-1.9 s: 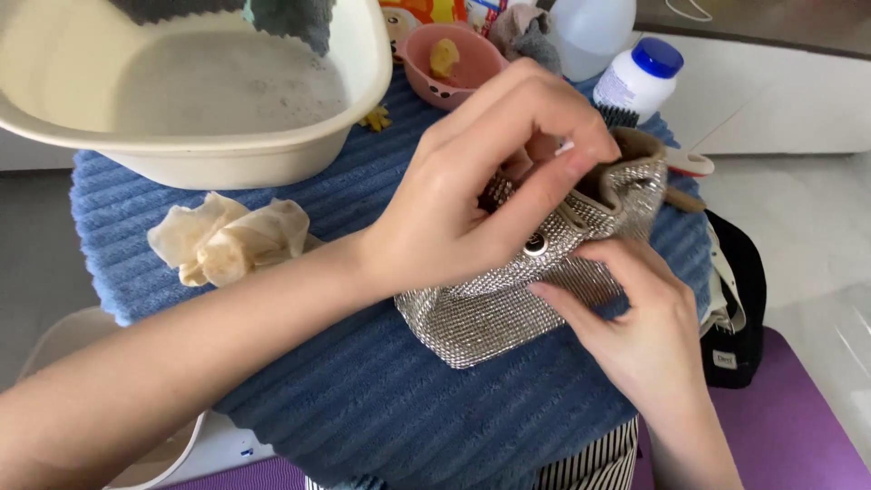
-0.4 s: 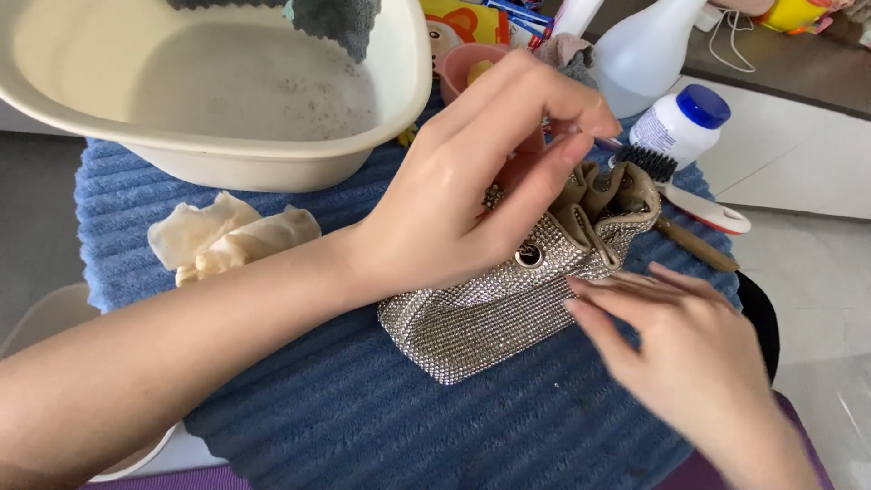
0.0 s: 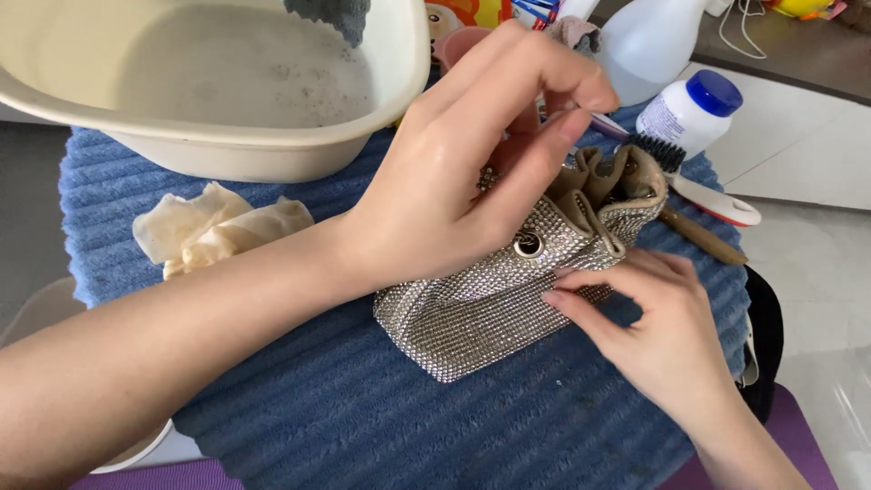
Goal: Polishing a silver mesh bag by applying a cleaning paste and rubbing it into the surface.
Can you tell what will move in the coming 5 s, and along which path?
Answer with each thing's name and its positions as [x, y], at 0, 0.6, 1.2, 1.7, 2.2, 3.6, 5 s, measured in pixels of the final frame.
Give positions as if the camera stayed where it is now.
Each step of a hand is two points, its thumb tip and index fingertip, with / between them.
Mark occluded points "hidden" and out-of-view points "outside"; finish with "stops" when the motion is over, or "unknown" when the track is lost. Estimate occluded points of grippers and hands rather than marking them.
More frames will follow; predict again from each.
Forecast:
left hand: [569, 110]/[594, 112] [562, 111]/[584, 114] [558, 107]/[577, 111] [562, 116]/[582, 116] [565, 110]/[586, 103] [629, 234]/[628, 205] [603, 190]/[604, 164]
right hand: [549, 304]/[559, 286] [569, 304]/[568, 287] [592, 295]/[574, 287] [469, 403]/[513, 299] [513, 425]/[480, 347] [687, 293]/[692, 288] [597, 320]/[592, 291]

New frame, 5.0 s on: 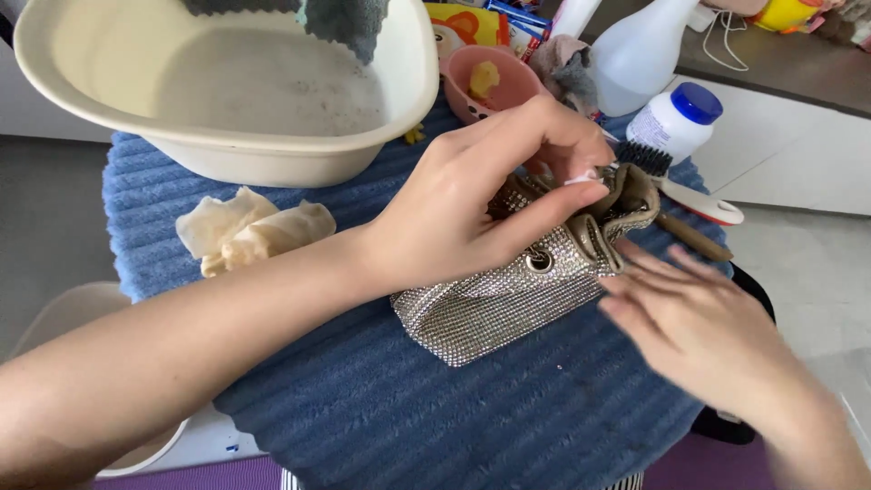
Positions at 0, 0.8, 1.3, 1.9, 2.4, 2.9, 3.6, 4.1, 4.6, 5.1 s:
silver rhinestone mesh bag: [520, 269] [520, 269] [520, 269] [520, 269] [520, 269] [520, 269] [520, 269] [526, 256] [533, 250] [526, 255]
left hand: [596, 188]/[596, 166] [600, 186]/[602, 170] [567, 134]/[564, 119] [563, 126]/[563, 106] [565, 128]/[565, 111] [568, 129]/[569, 116] [570, 132]/[573, 114] [575, 134]/[569, 121] [578, 139]/[577, 118] [560, 72]/[559, 57]
right hand: [595, 313]/[590, 288] [548, 359]/[560, 271] [454, 431]/[459, 303] [513, 367]/[509, 300] [514, 381]/[503, 320] [506, 388]/[502, 286] [542, 304]/[598, 224] [522, 345]/[579, 242] [609, 280]/[592, 277] [552, 186]/[521, 190]

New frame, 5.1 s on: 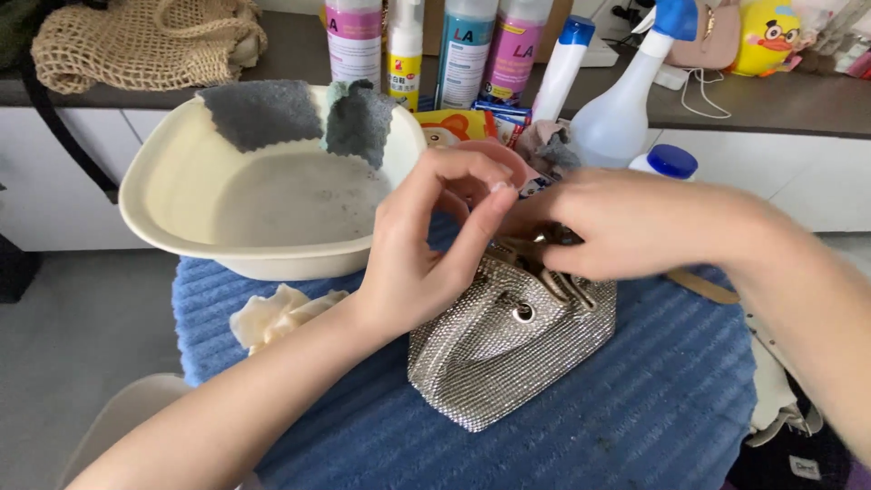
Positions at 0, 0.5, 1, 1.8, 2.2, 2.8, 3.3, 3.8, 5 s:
silver rhinestone mesh bag: [509, 327] [500, 346] [522, 382] [584, 371] [558, 345] [540, 328] stops
left hand: [503, 193]/[500, 184] [482, 190]/[473, 171] [481, 185]/[469, 171] [481, 189]/[475, 177] [473, 185]/[461, 173] [489, 197]/[484, 185] [485, 190]/[476, 181] [480, 181]/[468, 170] [549, 259]/[552, 232]
right hand: [534, 261]/[510, 265] [538, 351]/[502, 298] [596, 335]/[594, 344] [562, 301]/[603, 307] [615, 320]/[628, 319] [583, 429]/[596, 388] [547, 197]/[549, 214] [494, 418]/[467, 360] [559, 243]/[530, 225]

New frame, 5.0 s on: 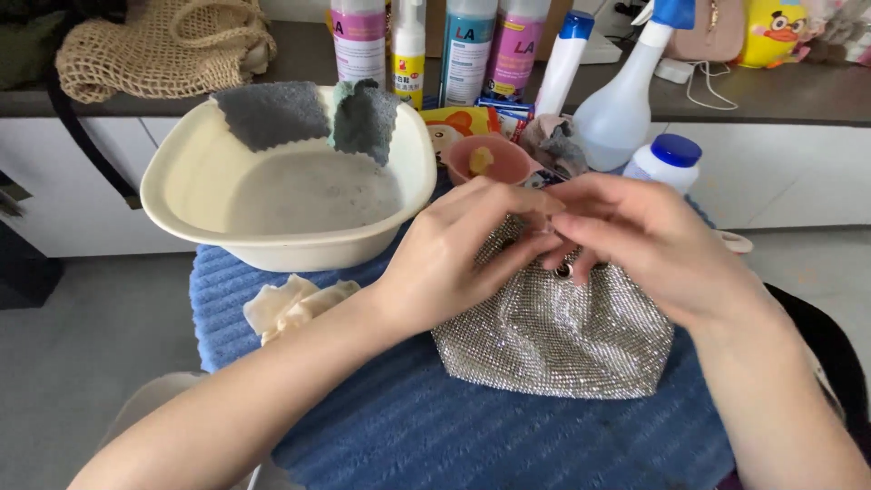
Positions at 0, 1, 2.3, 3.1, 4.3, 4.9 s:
left hand: [549, 241]/[551, 214] [546, 233]/[543, 217] [523, 200]/[516, 192] [510, 195]/[506, 182] [492, 176]/[489, 163] [491, 173]/[486, 161]
right hand: [561, 228]/[532, 212] [571, 222]/[556, 206] [543, 264]/[561, 242] [460, 390]/[449, 342] [442, 343]/[454, 268] [416, 420]/[449, 314]

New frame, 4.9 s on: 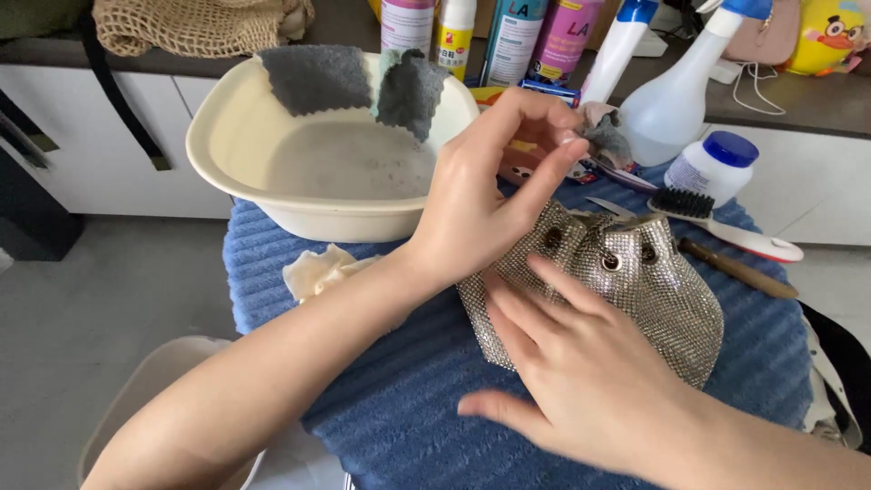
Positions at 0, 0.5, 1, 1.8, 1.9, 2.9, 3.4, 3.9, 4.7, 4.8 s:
left hand: [576, 145]/[569, 132] [580, 155]/[574, 139] [581, 156]/[575, 141] [631, 245]/[633, 219] [632, 251]/[634, 223] [626, 228]/[625, 216] [614, 237]/[618, 220] [612, 232]/[615, 215] [611, 225]/[614, 205] [613, 223]/[614, 205]
right hand: [461, 401]/[496, 296] [450, 378]/[528, 264] [435, 398]/[511, 286] [660, 221]/[626, 218] [652, 228]/[623, 221] [647, 293]/[645, 288] [575, 392]/[576, 319] [562, 368]/[570, 297] [546, 388]/[549, 296] [575, 436]/[562, 352]

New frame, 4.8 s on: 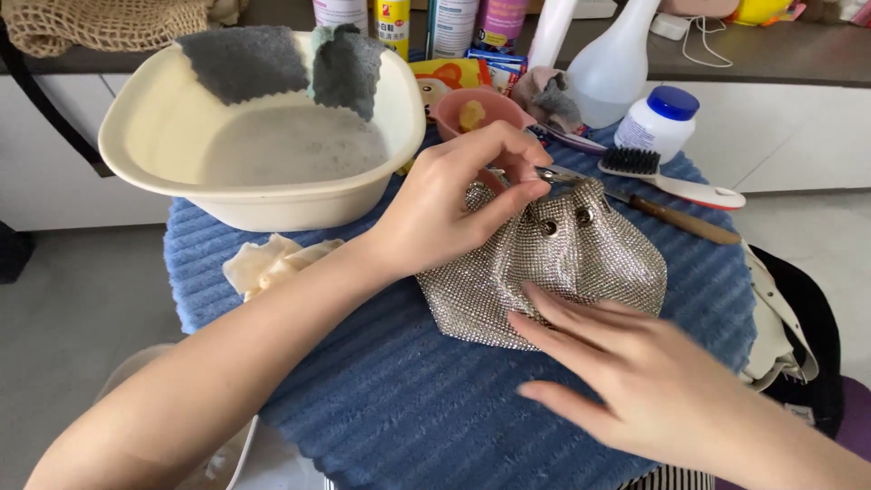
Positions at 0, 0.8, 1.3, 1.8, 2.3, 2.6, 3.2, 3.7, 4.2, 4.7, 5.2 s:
left hand: [542, 186]/[541, 168] [541, 185]/[542, 165] [576, 246]/[577, 227] [584, 279]/[593, 261] [628, 238]/[623, 213] [633, 185]/[624, 178] [603, 199]/[611, 174] [591, 186]/[594, 166] stops
right hand: [527, 399]/[510, 319] [564, 420]/[542, 302] [623, 354]/[598, 319] [592, 282]/[592, 250] [688, 253]/[672, 246] [655, 266]/[655, 260] [643, 248]/[644, 256] [597, 330]/[581, 264] [602, 365]/[592, 290] [608, 366]/[608, 286] [619, 379]/[593, 288]

